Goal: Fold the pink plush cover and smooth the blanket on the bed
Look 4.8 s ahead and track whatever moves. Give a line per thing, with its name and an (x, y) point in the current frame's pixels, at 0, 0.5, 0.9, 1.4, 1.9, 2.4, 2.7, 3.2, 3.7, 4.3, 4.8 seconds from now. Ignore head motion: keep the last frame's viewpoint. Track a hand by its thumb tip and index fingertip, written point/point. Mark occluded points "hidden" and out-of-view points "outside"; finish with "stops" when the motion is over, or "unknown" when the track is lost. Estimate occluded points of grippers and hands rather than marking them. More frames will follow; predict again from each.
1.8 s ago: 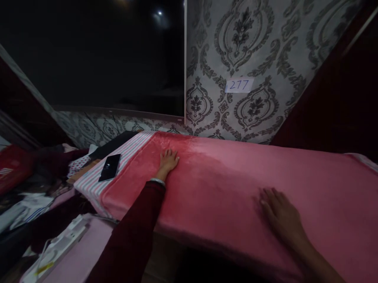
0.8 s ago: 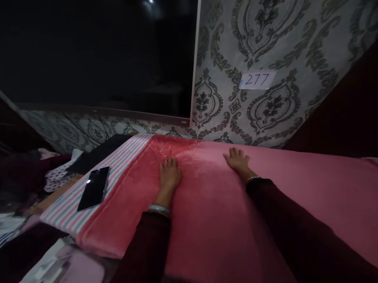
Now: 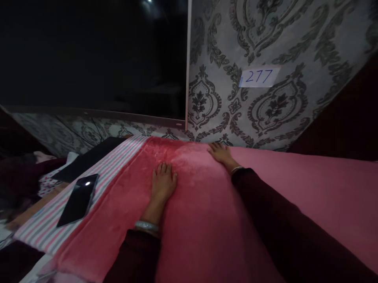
left hand: (174, 173)/(170, 166) (174, 170)/(171, 163) (186, 178)/(182, 169) outside (161, 264)/(157, 236) outside/(214, 262) (151, 235)/(145, 211) outside (162, 196)/(154, 184) outside/(298, 262) (167, 172)/(159, 164)
right hand: (209, 150)/(209, 145) outside (342, 251)/(327, 224) (328, 259)/(312, 232) (331, 265)/(314, 236) (333, 268)/(314, 237) (329, 265)/(311, 235) (323, 260)/(307, 233) (323, 260)/(306, 232) (324, 262)/(308, 233) (323, 265)/(306, 233)

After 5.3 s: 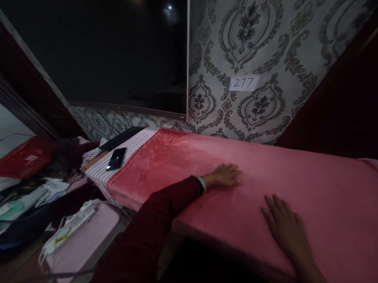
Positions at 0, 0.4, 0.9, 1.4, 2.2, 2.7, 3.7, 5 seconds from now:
left hand: (239, 180)/(240, 173) (194, 152)/(193, 148) (176, 153)/(176, 147) (172, 151)/(171, 146) (173, 151)/(171, 147) (173, 151)/(171, 146) (170, 160)/(173, 155) (175, 187)/(180, 181)
right hand: (266, 211)/(265, 198) (266, 212)/(265, 198) (219, 169)/(220, 161) (173, 148)/(173, 142) (178, 143)/(179, 138) (214, 140)/(216, 138) (301, 212)/(302, 200) (363, 253)/(365, 247)

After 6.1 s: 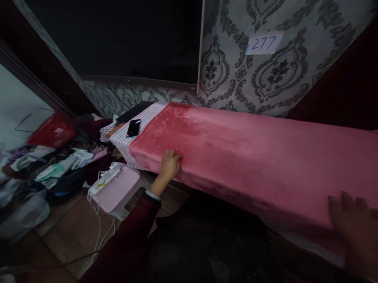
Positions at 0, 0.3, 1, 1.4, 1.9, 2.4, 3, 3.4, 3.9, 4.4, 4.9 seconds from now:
left hand: (177, 159)/(183, 156) (178, 158)/(183, 154) (175, 157)/(176, 152) (201, 178)/(206, 173) (168, 159)/(171, 155) (204, 164)/(206, 157) (183, 144)/(185, 140) (180, 152)/(186, 150) (188, 156)/(186, 144) (172, 147)/(169, 139) (175, 142)/(171, 136)

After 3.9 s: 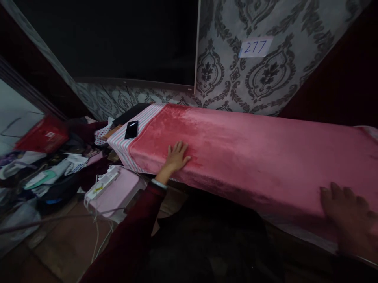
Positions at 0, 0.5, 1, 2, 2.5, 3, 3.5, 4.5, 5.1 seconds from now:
left hand: (187, 155)/(184, 144) (171, 147)/(168, 140) (173, 142)/(170, 136) (194, 139)/(194, 131) stops
right hand: (325, 183)/(327, 181) (323, 184)/(328, 179) (301, 173)/(311, 168) (239, 156)/(238, 141) (220, 155)/(222, 146) (217, 163)/(216, 153) (221, 155)/(227, 147) (258, 166)/(261, 156) (260, 159)/(262, 146)

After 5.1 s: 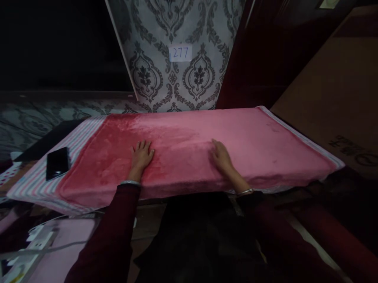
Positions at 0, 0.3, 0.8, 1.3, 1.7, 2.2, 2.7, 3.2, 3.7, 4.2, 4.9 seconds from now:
right hand: (214, 151)/(212, 139) (193, 153)/(187, 142) (210, 151)/(210, 142) (203, 149)/(202, 137) (200, 156)/(196, 143) (223, 152)/(222, 145) (197, 152)/(192, 141) (201, 149)/(200, 139) (197, 149)/(195, 140) (186, 166)/(183, 155) (186, 152)/(185, 143)

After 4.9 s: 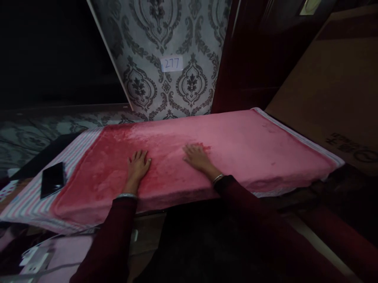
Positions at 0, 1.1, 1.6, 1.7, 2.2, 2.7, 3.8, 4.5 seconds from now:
right hand: (183, 160)/(182, 150) (227, 163)/(228, 155) (177, 168)/(176, 155) (182, 162)/(182, 151) (292, 154)/(297, 154) (231, 162)/(228, 153) (211, 155)/(208, 144) (199, 161)/(191, 153)

